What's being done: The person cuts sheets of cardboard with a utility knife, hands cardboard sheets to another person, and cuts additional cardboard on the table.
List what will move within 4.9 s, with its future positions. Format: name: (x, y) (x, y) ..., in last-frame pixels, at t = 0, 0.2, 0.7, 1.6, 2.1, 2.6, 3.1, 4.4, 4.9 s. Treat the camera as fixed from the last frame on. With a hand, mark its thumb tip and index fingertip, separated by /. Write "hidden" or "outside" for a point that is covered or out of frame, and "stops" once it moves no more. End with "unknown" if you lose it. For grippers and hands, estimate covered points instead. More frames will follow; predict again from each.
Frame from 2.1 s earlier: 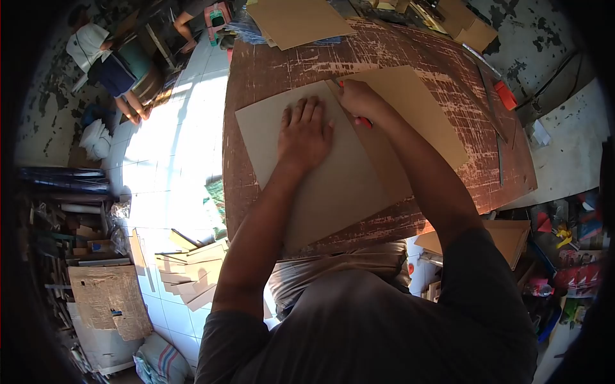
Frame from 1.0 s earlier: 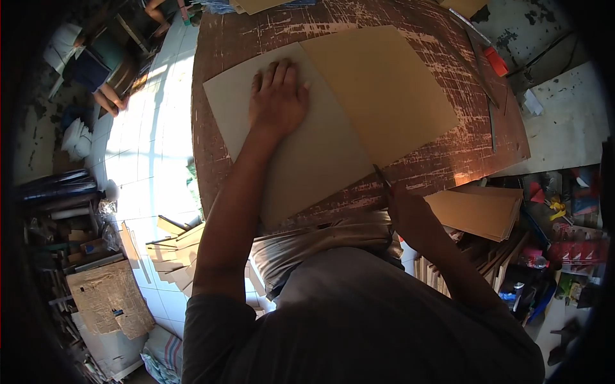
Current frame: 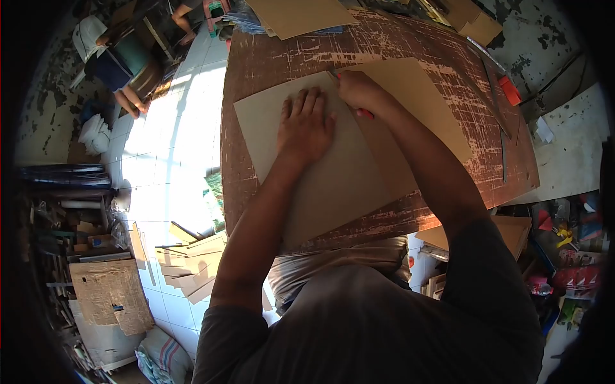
red utility knife: (351, 94) (351, 96) (369, 133) (425, 171) (350, 75) (346, 86) (374, 133) (343, 79) (345, 85)
right hand: (341, 85)/(347, 96) (342, 91)/(347, 102) (366, 127)/(370, 131) (420, 178)/(426, 185) (346, 80)/(350, 82) (338, 87)/(345, 88) (371, 140)/(377, 141) (341, 84)/(346, 88) (345, 97)/(354, 100)

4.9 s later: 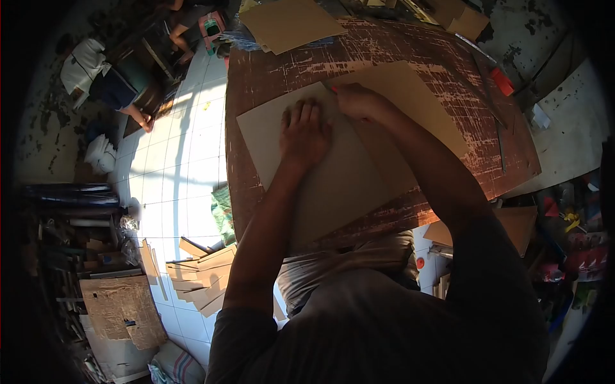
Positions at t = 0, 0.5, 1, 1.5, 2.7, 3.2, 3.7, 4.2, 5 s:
red utility knife: (338, 92) (386, 163) (470, 155) (473, 142) hidden hidden (478, 150) stops
large brown cardboard sheet: (399, 124) (399, 124) (399, 124) (399, 124) (399, 124) (399, 124) (401, 126) (431, 98) (431, 98)
left hand: (329, 121)/(316, 102) (329, 120)/(316, 101) (330, 121)/(318, 101) (332, 122)/(322, 99) (329, 126)/(318, 103) (330, 126)/(318, 103) (296, 92)/(285, 78) (281, 205)/(255, 179) (256, 206)/(259, 189)
right hand: (339, 104)/(348, 106) (385, 175)/(389, 175) (469, 163)/(462, 163) (468, 147)/(473, 142) (476, 142)/(476, 141) (480, 146)/(479, 141) (449, 144)/(456, 126) (370, 184)/(377, 155) (375, 171)/(382, 144)

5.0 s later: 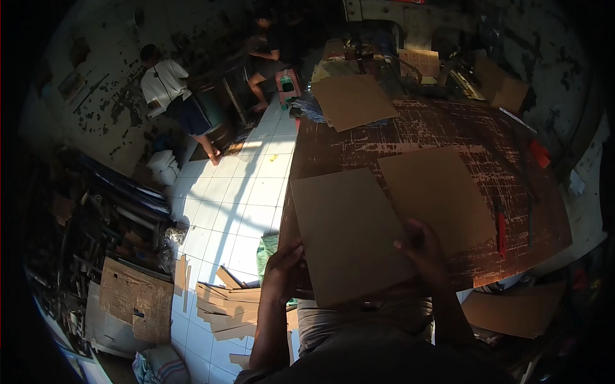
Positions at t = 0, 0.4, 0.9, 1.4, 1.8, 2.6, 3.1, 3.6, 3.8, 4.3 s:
grey cardboard sheet: (351, 235) (353, 234) (428, 209) (427, 209) (426, 209) (432, 209) stops
large brown cardboard sheet: (437, 204) (437, 204) (437, 204) (437, 204) (437, 204) (437, 204) (469, 183) stops
smaller brown cardboard sheet: hidden (292, 224) (299, 202) (353, 101) stops
left hand: (298, 251)/(304, 240) (297, 251)/(296, 237) (252, 222)/(255, 208) (310, 103)/(302, 109) (367, 218)/(365, 210) (405, 230)/(406, 219) (392, 229)/(388, 217) (405, 231)/(401, 218) (403, 229)/(399, 217) (418, 225)/(416, 216)
right hand: (399, 242)/(410, 220) (411, 239)/(413, 226) (473, 214)/(472, 204) (466, 215)/(467, 208) (466, 213)/(466, 207) (471, 215)/(470, 207) (479, 209)/(481, 200) (471, 218)/(477, 208) stops

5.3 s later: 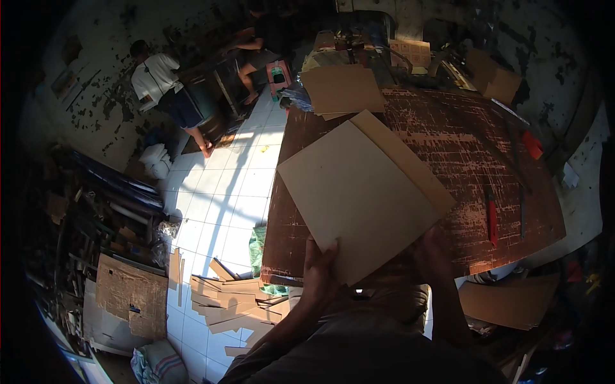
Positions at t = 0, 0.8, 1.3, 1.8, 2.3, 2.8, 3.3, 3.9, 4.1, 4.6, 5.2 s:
grey cardboard sheet: (356, 200) (374, 217) (373, 216) (371, 215) (368, 212) (368, 213) (366, 192) (329, 226) (319, 223) stops
large brown cardboard sheet: (402, 164) (375, 191) (374, 185) (373, 183) (371, 180) (370, 185) (387, 129) (373, 199) (368, 194) (361, 192) (358, 191)
left hand: (337, 247)/(327, 227) (306, 207)/(292, 191) (312, 207)/(299, 190) (309, 216)/(303, 202) (309, 234)/(307, 221) (303, 234)/(301, 220) (280, 214)/(280, 217) (263, 182)/(267, 190) (261, 180)/(265, 185) (260, 195)/(257, 194) (268, 211)/(262, 195)
right hand: (429, 231)/(420, 212) (453, 222)/(450, 211) (443, 219)/(446, 209) (448, 216)/(444, 204) (439, 216)/(439, 206) (439, 221)/(438, 214) (428, 242)/(427, 235) (368, 293)/(361, 292) (372, 263)/(372, 249) (365, 261)/(365, 245) (366, 262)/(365, 239)

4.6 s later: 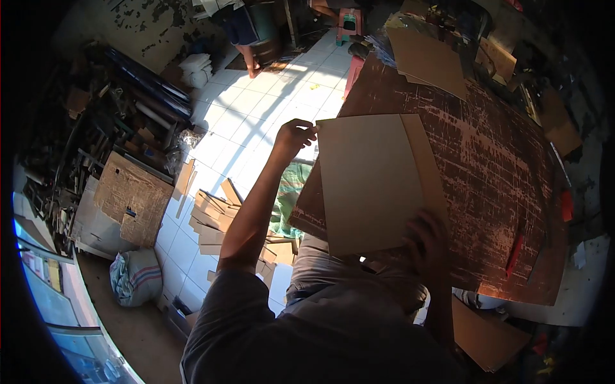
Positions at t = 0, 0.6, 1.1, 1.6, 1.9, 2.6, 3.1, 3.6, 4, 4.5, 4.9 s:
left hand: (317, 129)/(312, 127) (320, 149)/(318, 131) (318, 149)/(318, 130) (319, 149)/(318, 130) (319, 139)/(315, 125) (326, 135)/(316, 124) (326, 133)/(323, 125) (338, 141)/(333, 122) outside unknown

